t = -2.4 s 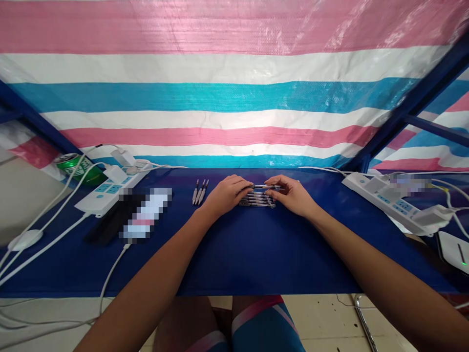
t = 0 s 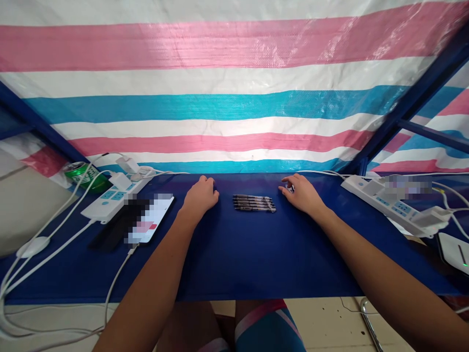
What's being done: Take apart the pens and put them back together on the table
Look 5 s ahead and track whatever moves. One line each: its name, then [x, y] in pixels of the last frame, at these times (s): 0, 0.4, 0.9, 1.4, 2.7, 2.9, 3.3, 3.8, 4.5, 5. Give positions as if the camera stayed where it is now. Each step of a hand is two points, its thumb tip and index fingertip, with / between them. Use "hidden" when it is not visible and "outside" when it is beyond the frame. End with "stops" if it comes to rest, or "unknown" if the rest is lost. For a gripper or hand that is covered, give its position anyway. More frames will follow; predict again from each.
clear pen with black grip: [252, 197] [255, 196] [258, 191] [259, 193] [258, 189] [248, 187] [224, 175] [222, 187] hidden hidden
left hand: [216, 191]/[215, 185] [240, 195]/[246, 190] [247, 192]/[254, 191] [253, 196]/[259, 194] [250, 194]/[253, 192] [245, 191]/[246, 188] [227, 183]/[227, 180] [222, 194]/[220, 182] [221, 186]/[216, 175] [247, 198]/[251, 195]
right hand: [280, 188]/[280, 183] [272, 199]/[264, 197] [269, 198]/[264, 193] [270, 194]/[268, 193] [275, 192]/[273, 190] [278, 186]/[278, 181] [279, 189]/[278, 181] [282, 190]/[279, 185] [280, 190]/[276, 187] [270, 200]/[263, 200]

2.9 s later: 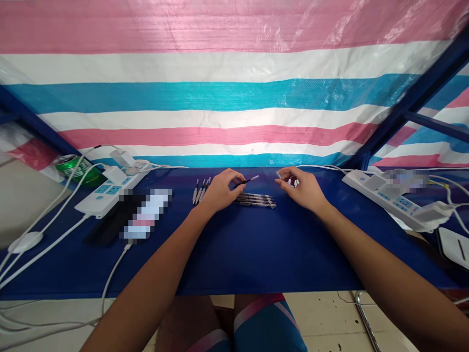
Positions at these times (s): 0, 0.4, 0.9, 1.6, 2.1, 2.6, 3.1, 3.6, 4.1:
clear pen with black grip: [248, 181] [222, 169] [220, 181] hidden hidden [211, 185] [211, 185] [211, 185] hidden
clear pen with black grip: [255, 195] [255, 195] [255, 195] [255, 195] [256, 192] [260, 187] [259, 187] [259, 189] [247, 180]
left hand: [244, 185]/[245, 183] [226, 177]/[226, 174] [221, 188]/[218, 176] [219, 181]/[214, 169] [246, 193]/[250, 189] [252, 192]/[257, 188] [253, 192]/[257, 188] [253, 193]/[259, 190] [244, 187]/[246, 181]
right hand: [278, 181]/[278, 175] [279, 183]/[278, 175] [282, 184]/[279, 180] [280, 185]/[275, 182] [269, 195]/[262, 195] [269, 187]/[265, 190] [267, 191]/[266, 186] [267, 194]/[265, 188] [276, 181]/[276, 175]

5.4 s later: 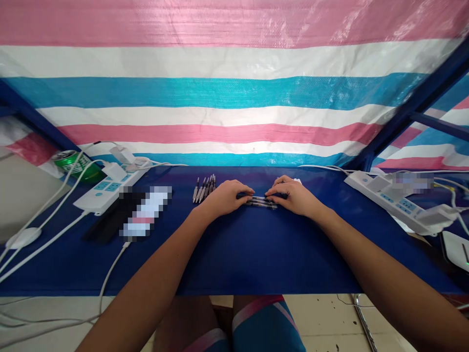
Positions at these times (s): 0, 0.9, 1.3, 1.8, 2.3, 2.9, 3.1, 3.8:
clear pen with black grip: [258, 198] [261, 186] [261, 188] [261, 188] [259, 188] [240, 174] [229, 172] hidden
left hand: [250, 197]/[255, 195] [254, 190]/[259, 188] [256, 192]/[260, 190] [256, 193]/[259, 191] [257, 194]/[259, 191] [239, 181]/[242, 172] [230, 182]/[232, 167] [246, 195]/[248, 190]
right hand: [269, 200]/[264, 198] [271, 189]/[269, 185] [268, 191]/[265, 187] [269, 193]/[265, 190] [268, 193]/[265, 185] [279, 178]/[280, 169] [274, 180]/[273, 170] [268, 197]/[264, 193]

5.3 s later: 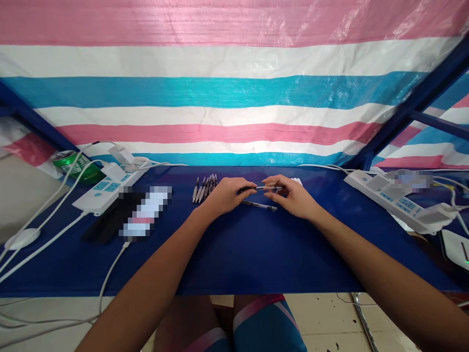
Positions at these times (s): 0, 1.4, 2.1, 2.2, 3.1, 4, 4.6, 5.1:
clear pen with black grip: [259, 205] [259, 205] [258, 185] [259, 186] [257, 185] [241, 174] [235, 183] [229, 187]
left hand: [254, 192]/[259, 189] [243, 186]/[240, 178] [250, 189]/[252, 185] [251, 190]/[253, 186] [251, 190]/[256, 188] [239, 180]/[241, 173] [241, 188]/[239, 182] [233, 186]/[233, 186]
right hand: [268, 192]/[264, 185] [268, 185]/[266, 179] [269, 186]/[267, 192] [270, 185]/[269, 193] [266, 187]/[267, 189] [275, 179]/[275, 169] [262, 185]/[261, 182] [272, 187]/[271, 179]

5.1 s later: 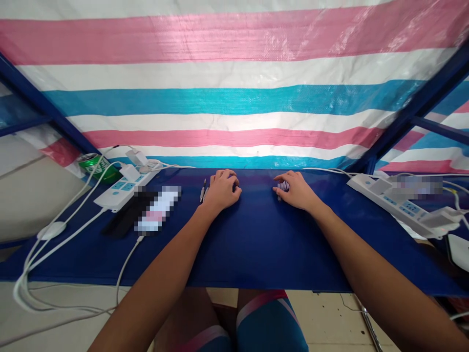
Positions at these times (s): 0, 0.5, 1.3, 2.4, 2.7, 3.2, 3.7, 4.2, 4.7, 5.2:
white pen with grey grip: [202, 191] hidden hidden [200, 177] [255, 180] [260, 185] [263, 193] stops
white pen barrel: hidden [306, 191] [306, 191] [309, 192] [314, 180] [285, 180] [272, 192] stops
left hand: [238, 187]/[238, 187] [207, 176]/[203, 174] [225, 180]/[220, 169] [204, 187]/[201, 185] [249, 187]/[252, 182] [255, 190]/[264, 185] [264, 194]/[267, 182] [266, 195]/[265, 181] [263, 192]/[264, 179] [263, 190]/[264, 179]
right hand: [275, 188]/[275, 181] [305, 173]/[304, 173] [300, 178]/[302, 176] [309, 189]/[308, 186] [313, 185]/[313, 180] [285, 186]/[276, 180] [277, 195]/[266, 192] [276, 194]/[268, 190] [275, 192]/[271, 192] [275, 193]/[271, 192]

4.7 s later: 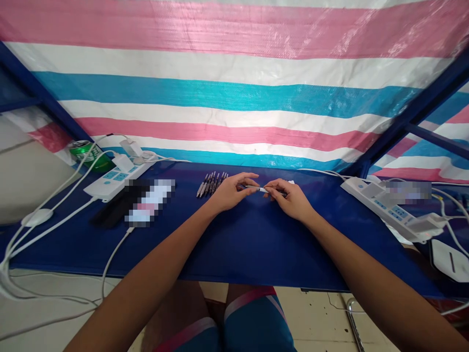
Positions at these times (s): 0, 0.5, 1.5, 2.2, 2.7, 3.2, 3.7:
white pen with grey grip: [259, 190] [259, 190] [251, 179] [251, 184] stops
white pen barrel: [266, 191] [265, 191] [259, 181] [261, 186] stops
left hand: [257, 190]/[259, 177] [257, 188]/[258, 177] [233, 175]/[238, 170] [133, 200]/[110, 196] [119, 196]/[107, 200] [213, 166]/[214, 164] [205, 178]/[203, 175]
right hand: [268, 191]/[264, 190] [268, 191]/[265, 190] [266, 183]/[264, 181] [272, 186]/[271, 183] [271, 189]/[269, 184] [281, 183]/[281, 180] [294, 183]/[299, 181]

